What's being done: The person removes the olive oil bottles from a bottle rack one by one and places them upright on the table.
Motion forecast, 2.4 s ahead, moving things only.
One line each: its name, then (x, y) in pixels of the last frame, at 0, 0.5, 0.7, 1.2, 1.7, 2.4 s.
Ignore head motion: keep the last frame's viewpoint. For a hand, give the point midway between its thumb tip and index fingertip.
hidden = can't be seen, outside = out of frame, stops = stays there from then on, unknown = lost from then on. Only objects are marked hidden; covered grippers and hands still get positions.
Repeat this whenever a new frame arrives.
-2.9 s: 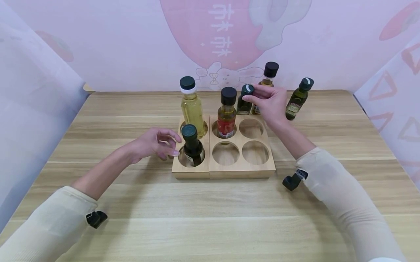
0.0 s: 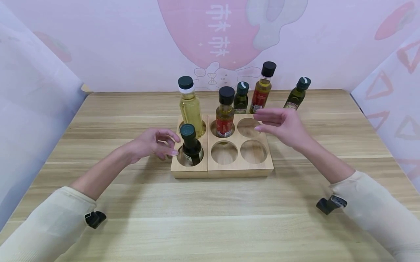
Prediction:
right hand: (247, 120) (236, 113) (230, 108) (221, 96) (216, 95) (217, 86)

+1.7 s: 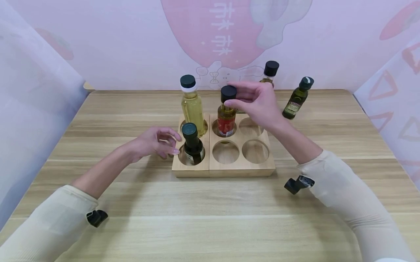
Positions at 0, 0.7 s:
right hand: (218, 95) (220, 85)

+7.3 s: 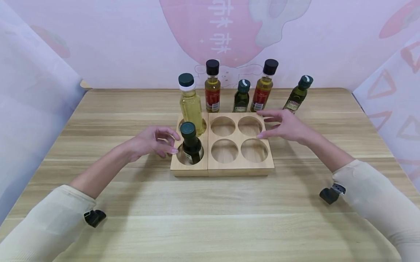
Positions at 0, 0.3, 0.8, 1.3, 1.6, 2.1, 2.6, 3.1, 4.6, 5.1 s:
left hand: (171, 146) (170, 146) (170, 146) (165, 136) (167, 132) (170, 131) (176, 130) (183, 131) (180, 128) (178, 122)

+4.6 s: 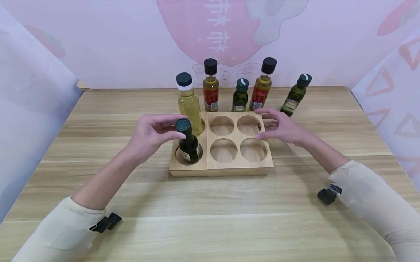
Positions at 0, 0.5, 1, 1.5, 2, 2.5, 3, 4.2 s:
small dark olive oil bottle with plain green cap: (188, 142) (186, 138) (179, 131) (167, 122) (161, 115) (158, 113) (156, 109) (160, 104)
left hand: (179, 128) (177, 122) (168, 112) (154, 97) (146, 92) (143, 91) (139, 86) (146, 86)

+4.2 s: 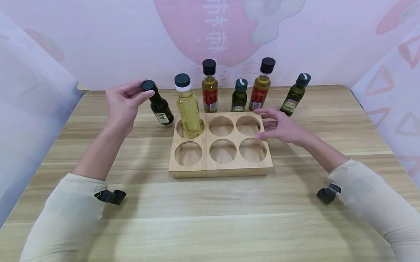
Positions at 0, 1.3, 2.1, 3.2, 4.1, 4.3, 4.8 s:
small dark olive oil bottle with plain green cap: (159, 105) (165, 101) (168, 100) (169, 107) stops
left hand: (145, 87) (152, 83) (157, 83) (149, 82) (172, 93) (174, 92) (177, 89)

